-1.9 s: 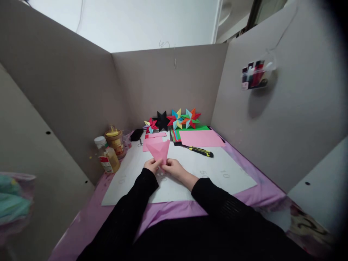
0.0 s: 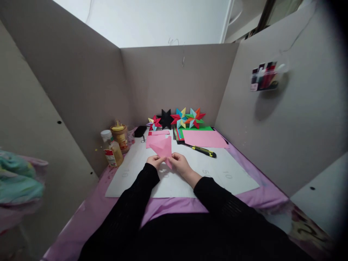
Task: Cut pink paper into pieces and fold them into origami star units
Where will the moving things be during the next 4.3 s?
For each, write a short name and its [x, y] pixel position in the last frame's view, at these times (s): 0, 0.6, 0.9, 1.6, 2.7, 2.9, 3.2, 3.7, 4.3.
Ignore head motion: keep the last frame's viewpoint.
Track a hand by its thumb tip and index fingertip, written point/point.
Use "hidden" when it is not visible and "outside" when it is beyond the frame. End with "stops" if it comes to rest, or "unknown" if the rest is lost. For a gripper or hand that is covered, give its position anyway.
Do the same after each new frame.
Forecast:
left hand: [167, 157]/[163, 162] [166, 156]/[162, 162] [167, 158]/[164, 160] [164, 154]/[159, 155] [165, 155]/[162, 157] [165, 155]/[163, 157] [165, 155]/[161, 156] [166, 154]/[156, 149] [165, 154]/[159, 151]

